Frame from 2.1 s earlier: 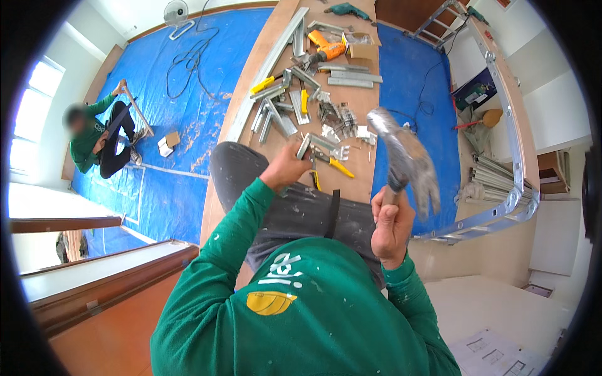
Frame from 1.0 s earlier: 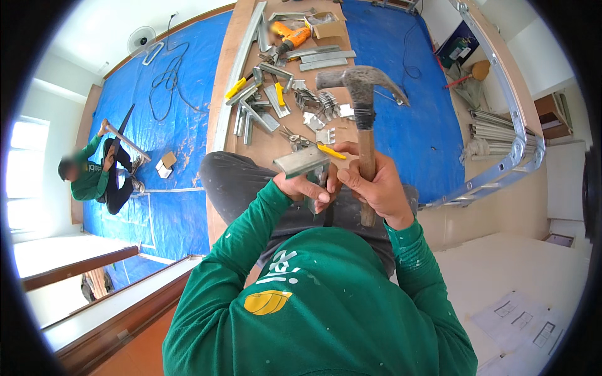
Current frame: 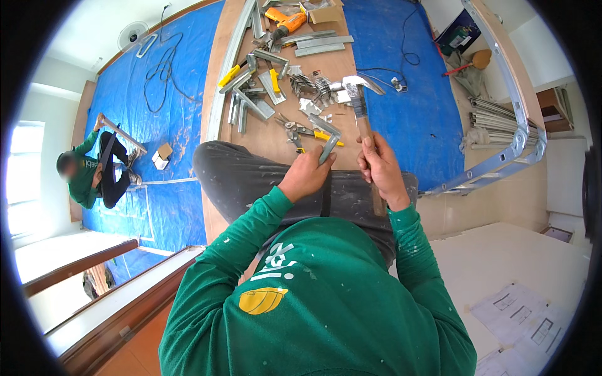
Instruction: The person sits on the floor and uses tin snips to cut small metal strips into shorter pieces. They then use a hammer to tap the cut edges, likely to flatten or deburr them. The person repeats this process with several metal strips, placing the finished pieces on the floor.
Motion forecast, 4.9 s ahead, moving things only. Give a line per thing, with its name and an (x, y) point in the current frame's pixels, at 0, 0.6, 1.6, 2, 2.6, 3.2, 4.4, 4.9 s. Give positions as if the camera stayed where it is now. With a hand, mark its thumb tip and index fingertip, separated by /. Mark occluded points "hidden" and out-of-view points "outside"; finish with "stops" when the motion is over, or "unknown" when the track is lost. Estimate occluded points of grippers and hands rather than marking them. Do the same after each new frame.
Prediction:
claw hammer with wooden handle: (363, 127) (359, 149) (355, 145) (351, 151) (399, 129) (411, 122) (336, 122) (324, 137)
L-shaped bent metal strip: (329, 134) (316, 127) (310, 135) (306, 127) (311, 134) (302, 141) (280, 121) (241, 88)
left hand: (334, 157)/(322, 161) (322, 147)/(315, 153) (312, 148)/(307, 157) (315, 147)/(306, 161) (305, 154)/(295, 151) (295, 159)/(287, 155) (292, 124)/(284, 124) (262, 95)/(266, 86)
right hand: (363, 140)/(356, 143) (368, 165)/(371, 161) (360, 159)/(364, 153) (359, 167)/(364, 161) (404, 137)/(392, 152) (409, 126)/(400, 140) (350, 142)/(357, 141) (328, 147)/(332, 138)

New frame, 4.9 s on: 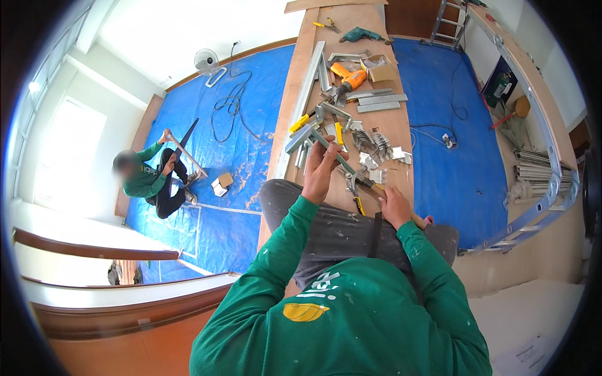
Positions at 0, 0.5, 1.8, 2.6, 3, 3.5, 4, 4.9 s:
claw hammer with wooden handle: (378, 190) (382, 191) (399, 203) (391, 168) (378, 179) (384, 186) (389, 184) (382, 203)
L-shaped bent metal strip: (313, 137) (328, 137) (378, 171) (322, 149) (335, 161) (336, 168) (332, 168) (293, 135)
left hand: (330, 145)/(334, 138) (343, 145)/(338, 139) (365, 162)/(384, 175) (326, 155)/(330, 160) (340, 172)/(336, 172) (346, 173)/(338, 177) (341, 172)/(333, 177) (301, 141)/(299, 144)
right hand: (381, 199)/(385, 191) (383, 198)/(387, 188) (390, 159)/(400, 140) (394, 190)/(397, 192) (381, 199)/(386, 200) (377, 200)/(382, 201) (377, 200)/(380, 196) (392, 219)/(397, 212)

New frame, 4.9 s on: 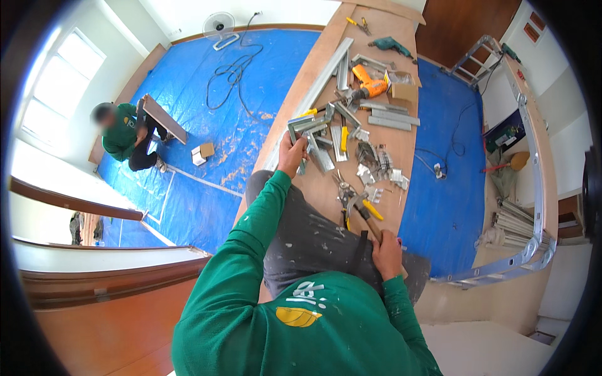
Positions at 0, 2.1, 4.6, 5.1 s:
claw hammer with wooden handle: (369, 221) (367, 207) stops
L-shaped bent metal strip: (299, 127) (321, 119) (317, 116) (317, 116)
left hand: (306, 136)/(302, 138) (315, 112)/(306, 114) (309, 99)/(305, 103) (310, 97)/(308, 100)
right hand: (376, 240)/(382, 234) (368, 217)/(376, 211) (464, 1)/outside (391, 117)/(393, 102)

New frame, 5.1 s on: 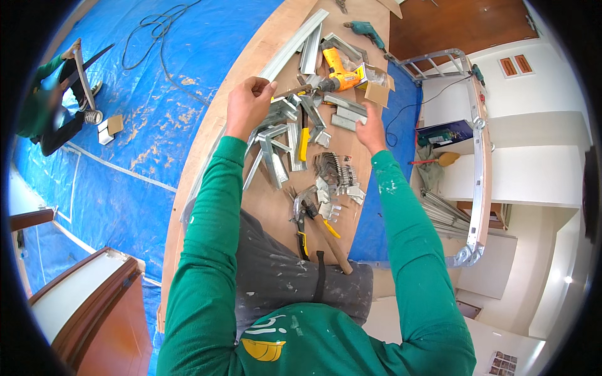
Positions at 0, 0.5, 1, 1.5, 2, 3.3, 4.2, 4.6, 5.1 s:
claw hammer with wooden handle: (325, 230) (325, 230) (325, 230) (325, 230) (325, 230) (325, 230) (325, 230) (315, 220) (335, 206)
short straight metal strip: (350, 125) (350, 124) (348, 124) (350, 134) (381, 168) (301, 238) (301, 224) (288, 220) (280, 206)
left hand: (274, 83)/(267, 85) (276, 84)/(269, 86) (270, 81)/(264, 83) (257, 71)/(256, 76) (299, 91)/(304, 94) (316, 246)/(318, 227) (311, 229)/(311, 214) (296, 221)/(298, 217) (286, 203)/(293, 197)
right hand: (358, 120)/(364, 103) (357, 129)/(358, 113) (351, 136)/(351, 122) (352, 143)/(354, 132) (380, 174)/(389, 162) (414, 359)/(412, 354) (325, 248)/(325, 239) (316, 232)/(324, 222) (330, 212)/(336, 202)

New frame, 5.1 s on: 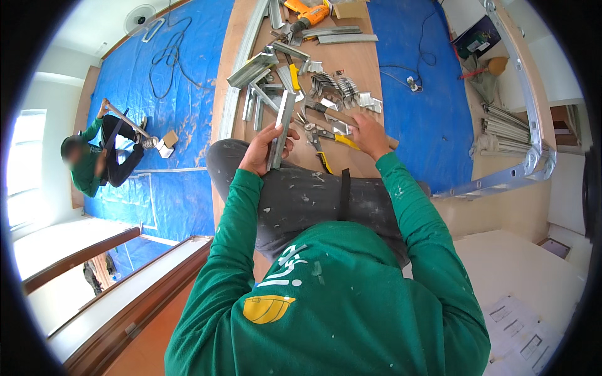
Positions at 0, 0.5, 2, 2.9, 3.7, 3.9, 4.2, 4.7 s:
short straight metal strip: (281, 130) (283, 129) (290, 125) (321, 110) (339, 115) (349, 122) (351, 130) (350, 135)
yellow-handled tin snips: (321, 139) (321, 139) (335, 138) (376, 155) (389, 156) (381, 165) (374, 168) (373, 171)
left hand: (279, 123)/(293, 120) (282, 123)/(295, 119) (299, 135)/(289, 116) (324, 134)/(313, 110) (343, 136)/(330, 110) (348, 143)/(339, 119) (350, 149)/(341, 128) (349, 152)/(339, 130)
right hand: (350, 128)/(353, 117) (351, 122)/(352, 111) (337, 157)/(339, 133) (359, 181)/(360, 146) (381, 172)/(386, 152) (375, 181)/(379, 160) (371, 182)/(376, 163) (365, 186)/(371, 173)

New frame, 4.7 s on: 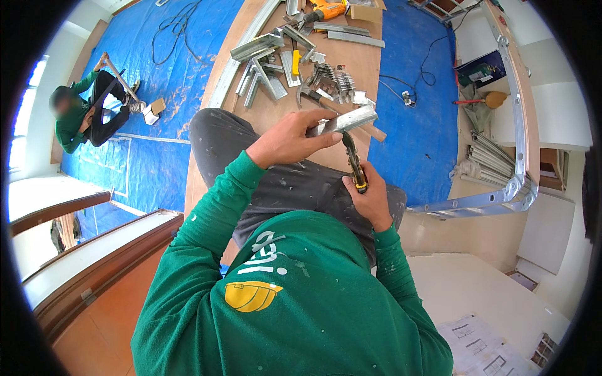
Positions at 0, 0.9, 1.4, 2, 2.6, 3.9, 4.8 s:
short straight metal strip: (340, 123) (336, 132) (329, 141) (300, 157) (304, 153) (302, 163) (311, 155)
yellow-handled tin snips: (356, 164) (349, 172) (342, 177) (332, 186) (335, 189) (339, 189) (344, 189)
left hand: (337, 138)/(331, 117) (333, 144)/(329, 127) (335, 157)/(327, 133) (326, 166)/(316, 160) (325, 162)/(321, 160) (321, 176)/(318, 160) (328, 164)/(309, 164)
right hand: (345, 179)/(353, 167) (338, 186)/(346, 185) (333, 190)/(341, 187) (325, 195)/(335, 188) (329, 206)/(340, 184) (340, 205)/(349, 193) (342, 206)/(350, 196)

